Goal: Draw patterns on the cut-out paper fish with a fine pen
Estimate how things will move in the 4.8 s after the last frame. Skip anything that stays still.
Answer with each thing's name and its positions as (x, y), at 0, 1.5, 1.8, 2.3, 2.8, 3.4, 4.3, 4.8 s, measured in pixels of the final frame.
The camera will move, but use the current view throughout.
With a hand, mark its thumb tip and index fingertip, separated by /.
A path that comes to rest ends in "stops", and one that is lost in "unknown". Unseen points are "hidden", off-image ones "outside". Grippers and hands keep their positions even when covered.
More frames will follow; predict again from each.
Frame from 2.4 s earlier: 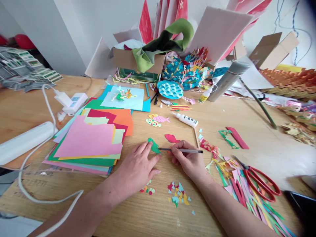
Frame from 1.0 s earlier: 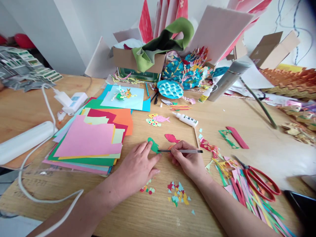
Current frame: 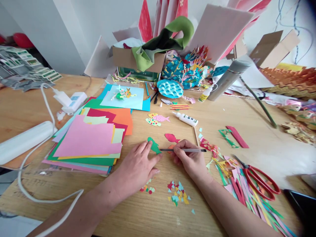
grey fine-tip pen: (183, 150) (182, 150) (182, 149) (182, 150) (182, 150) (182, 150) (186, 149) (191, 148)
left hand: (158, 171)/(160, 155) (158, 172)/(160, 155) (157, 171)/(160, 155) (158, 172)/(160, 155) (157, 172)/(160, 156) (157, 171)/(160, 155) (158, 172)/(161, 156) (156, 161)/(158, 157)
right hand: (171, 146)/(175, 151) (170, 146)/(174, 151) (171, 146)/(174, 151) (171, 146)/(174, 151) (170, 147)/(174, 151) (170, 147)/(174, 152) (175, 144)/(177, 149) (181, 141)/(182, 146)

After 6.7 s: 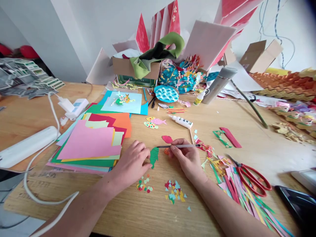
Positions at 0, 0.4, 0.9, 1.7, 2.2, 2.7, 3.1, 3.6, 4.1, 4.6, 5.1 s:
green paper fish cut-out: (154, 156) (151, 154) (151, 154) (150, 154) (149, 153) (148, 152) (151, 154) stops
left hand: (149, 164)/(147, 162) (148, 160)/(151, 152) (142, 157)/(154, 144) (145, 158)/(150, 150) (143, 158)/(150, 155) (142, 157)/(150, 156) (142, 157)/(152, 159) (145, 155)/(154, 157) (141, 154)/(155, 144) (140, 156)/(155, 145) (138, 157)/(155, 145)

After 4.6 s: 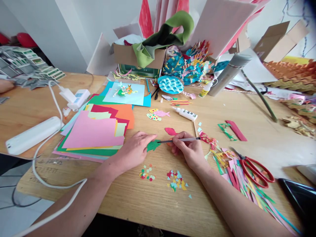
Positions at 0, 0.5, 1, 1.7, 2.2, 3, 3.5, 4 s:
grey fine-tip pen: (179, 140) (179, 140) (179, 139) (180, 142) (174, 142) stops
left hand: (142, 147)/(157, 136) (141, 148)/(157, 137) (141, 148)/(158, 137) (143, 148)/(157, 137) (145, 147)/(155, 142) stops
right hand: (171, 138)/(174, 141) (171, 137)/(175, 141) (172, 136)/(175, 140) (174, 137)/(177, 143) (168, 140)/(171, 144) stops

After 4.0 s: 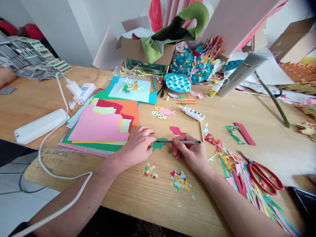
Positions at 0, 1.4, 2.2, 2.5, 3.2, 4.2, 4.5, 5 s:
grey fine-tip pen: (179, 142) (192, 139) (182, 143) (179, 145) (179, 139) stops
green paper fish cut-out: (159, 144) (159, 144) (166, 145) (165, 141) (162, 140) stops
left hand: (149, 145)/(157, 141) (151, 146)/(158, 136) (150, 148)/(164, 144) (150, 146)/(162, 144) (150, 147)/(156, 153) stops
right hand: (173, 139)/(174, 143) (186, 136)/(181, 133) (176, 147)/(169, 149) (174, 149)/(168, 150) (175, 146)/(166, 141) (175, 136)/(176, 139) stops

